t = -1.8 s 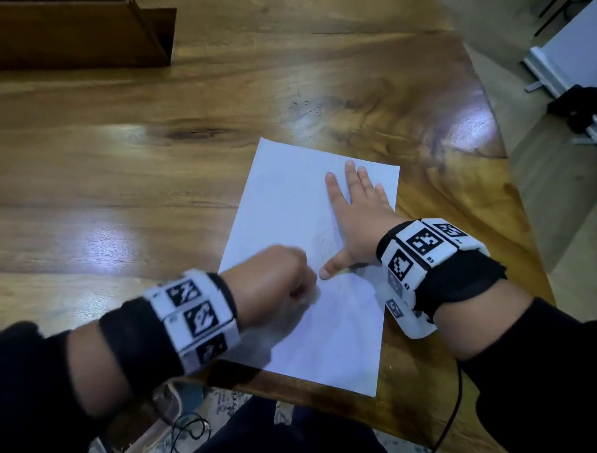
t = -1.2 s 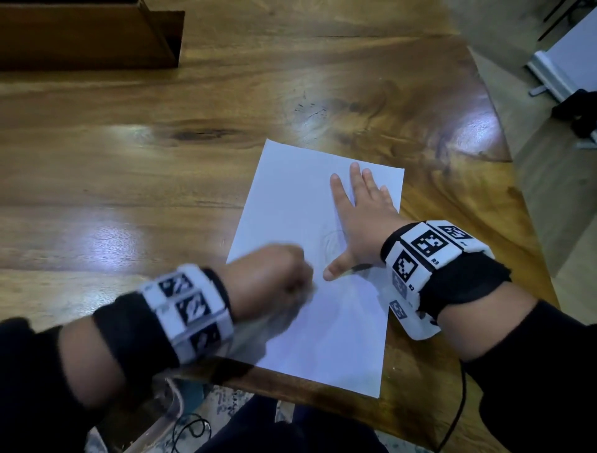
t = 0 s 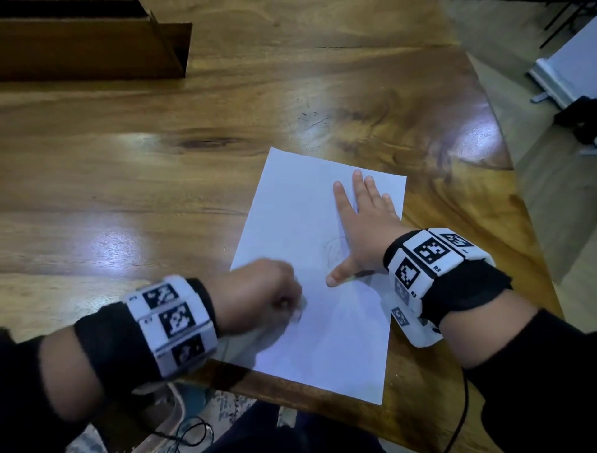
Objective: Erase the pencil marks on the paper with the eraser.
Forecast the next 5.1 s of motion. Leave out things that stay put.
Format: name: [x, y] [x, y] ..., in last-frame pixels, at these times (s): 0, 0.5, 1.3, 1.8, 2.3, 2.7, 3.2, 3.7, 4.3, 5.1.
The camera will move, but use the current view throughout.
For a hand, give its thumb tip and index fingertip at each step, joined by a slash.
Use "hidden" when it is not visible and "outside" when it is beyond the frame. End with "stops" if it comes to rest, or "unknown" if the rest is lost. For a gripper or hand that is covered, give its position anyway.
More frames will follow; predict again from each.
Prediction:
small white eraser: [295, 314] [281, 307] [306, 328] [320, 287] [299, 267] [290, 268] [312, 297] [314, 269] [297, 330] [312, 335]
white sheet of paper: [315, 263] [315, 263] [315, 263] [315, 263] [314, 263] [302, 262] stops
left hand: [293, 310]/[296, 308] [284, 301]/[280, 303] [309, 316]/[312, 311] [326, 283]/[321, 285] [302, 252]/[305, 258] [295, 250]/[290, 255] [319, 285]/[309, 289] [314, 258]/[315, 265] [297, 333]/[296, 331] [320, 331]/[315, 327]
right hand: [323, 287]/[339, 182] [323, 286]/[339, 181] [324, 285]/[339, 181] [322, 285]/[339, 181] [332, 287]/[351, 182] [330, 301]/[347, 193] stops

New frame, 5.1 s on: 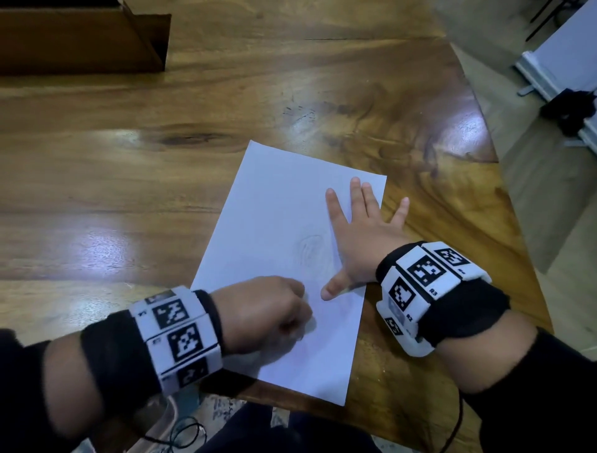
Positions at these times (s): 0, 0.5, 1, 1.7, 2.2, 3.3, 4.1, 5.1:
small white eraser: [298, 333] [300, 302] [290, 249] [276, 239] [316, 203] [323, 187] [322, 192] [309, 236]
left hand: [306, 329]/[302, 326] [310, 292]/[303, 294] [297, 245]/[300, 234] [283, 235]/[279, 230] [318, 200]/[315, 198] [328, 182]/[324, 178] [324, 192]/[322, 189] [315, 237]/[308, 231]
right hand: [318, 301]/[334, 192] [318, 301]/[333, 190] [322, 295]/[334, 188] [316, 271]/[336, 174] [317, 271]/[332, 172] [316, 272]/[332, 173] [317, 271]/[333, 171] [322, 279]/[342, 176]

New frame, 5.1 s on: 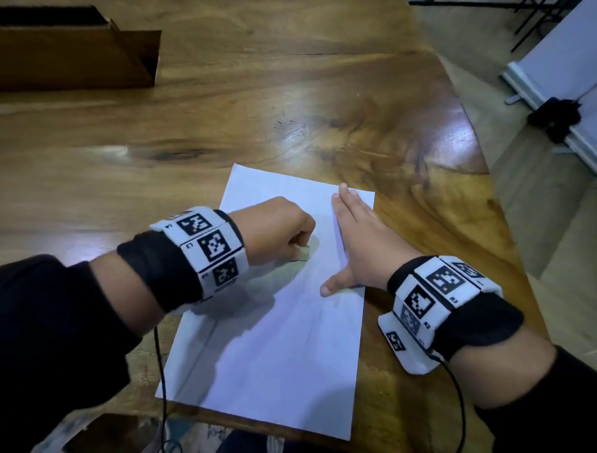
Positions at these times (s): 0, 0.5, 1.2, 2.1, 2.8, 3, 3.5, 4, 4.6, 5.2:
small white eraser: [301, 252] [310, 246] [311, 245] [284, 306] [300, 281] [305, 272] [316, 245] [303, 292] [313, 254] [288, 316]
left hand: [308, 253]/[301, 248] [313, 239]/[313, 237] [306, 242]/[304, 243] [290, 304]/[270, 307] [300, 272]/[290, 279] [306, 265]/[301, 266] [313, 243]/[310, 243] [305, 290]/[302, 285] [312, 248]/[308, 250] [288, 314]/[279, 312]

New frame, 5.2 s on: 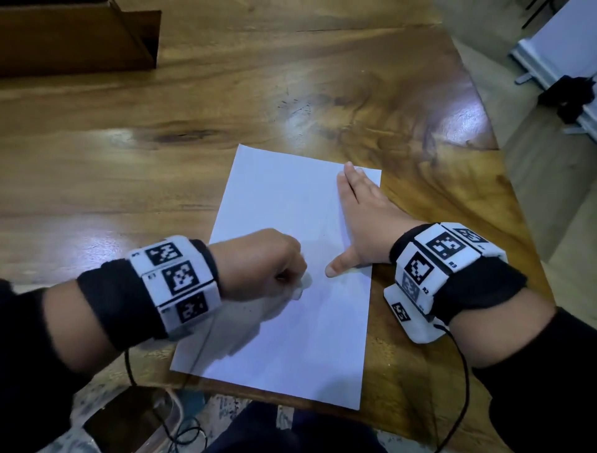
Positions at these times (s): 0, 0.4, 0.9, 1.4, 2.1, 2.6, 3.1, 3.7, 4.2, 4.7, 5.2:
small white eraser: [296, 291] [293, 286] [299, 285] [306, 271] [320, 254] [321, 263] [320, 327] [312, 272] [313, 254] [317, 248] [303, 233]
white sheet of paper: [290, 261] [290, 261] [290, 261] [290, 261] [290, 261] [290, 261] [290, 261] [290, 261] [290, 261] [290, 261] [297, 250]
left hand: [296, 289]/[287, 288] [300, 281]/[281, 283] [305, 280]/[291, 281] [308, 266]/[304, 271] [323, 249]/[325, 240] [322, 256]/[317, 261] [326, 320]/[312, 330] [313, 269]/[305, 278] [310, 253]/[304, 260] [317, 242]/[312, 248] [309, 228]/[305, 217]
right hand: [321, 276]/[343, 170] [320, 276]/[342, 170] [320, 275]/[343, 171] [319, 275]/[342, 171] [333, 291]/[330, 175] [331, 290]/[330, 175] [332, 290]/[331, 174] [331, 290]/[330, 175] [331, 290]/[330, 175] [332, 290]/[330, 175] [335, 277]/[356, 166]

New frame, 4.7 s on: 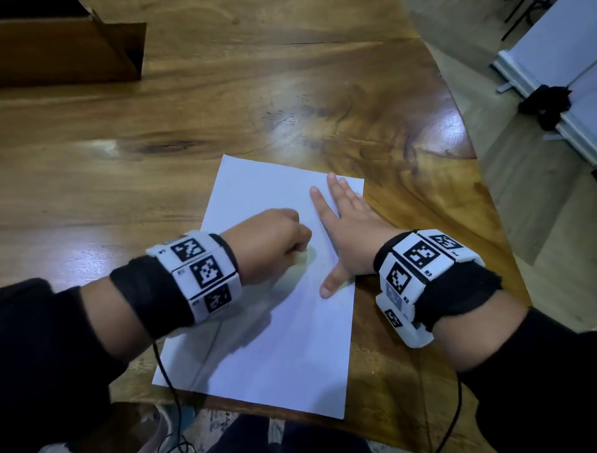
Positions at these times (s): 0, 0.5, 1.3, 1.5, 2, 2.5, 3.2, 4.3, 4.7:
small white eraser: [300, 257] [286, 242] [260, 242] [294, 184] [301, 186] [297, 237] [301, 228] [306, 213] [293, 262]
white sheet of paper: [273, 270] [281, 259] [251, 275] stops
left hand: [300, 252]/[295, 258] [292, 237]/[288, 227] [254, 237]/[261, 229] [296, 183]/[297, 173] [304, 182]/[302, 182] [296, 233]/[296, 233] [301, 226]/[296, 227] [310, 209]/[309, 205] [292, 256]/[284, 261]
right hand: [316, 298]/[313, 185] [320, 286]/[339, 175] [304, 275]/[321, 177] [304, 275]/[315, 176] [305, 276]/[316, 179] [303, 276]/[315, 180] [303, 277]/[316, 180] [304, 276]/[317, 181] [306, 275]/[321, 179]

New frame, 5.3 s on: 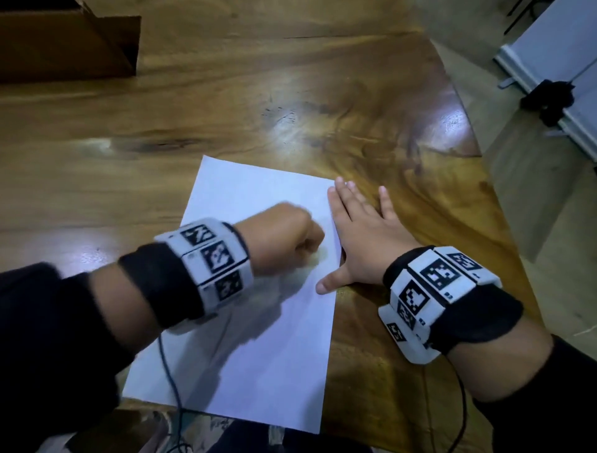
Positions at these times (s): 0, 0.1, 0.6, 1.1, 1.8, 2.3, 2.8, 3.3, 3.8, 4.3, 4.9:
small white eraser: [312, 259] [306, 268] [321, 238] [322, 246] [270, 256] [309, 209] [306, 238] [308, 271] [312, 272] [308, 228] [297, 267]
white sheet of paper: [251, 276] [251, 276] [251, 276] [251, 276] [257, 265] [261, 251] stops
left hand: [315, 252]/[308, 252] [313, 258]/[310, 254] [327, 237]/[323, 232] [324, 241]/[318, 243] [273, 242]/[273, 243] [317, 201]/[309, 192] [305, 230]/[300, 236] [311, 261]/[300, 264] [316, 262]/[311, 265] [313, 224]/[305, 224] [295, 258]/[287, 264]
right hand: [310, 291]/[332, 185] [311, 292]/[332, 184] [310, 292]/[332, 185] [311, 295]/[333, 185] [314, 279]/[326, 178] [314, 288]/[331, 182] stops

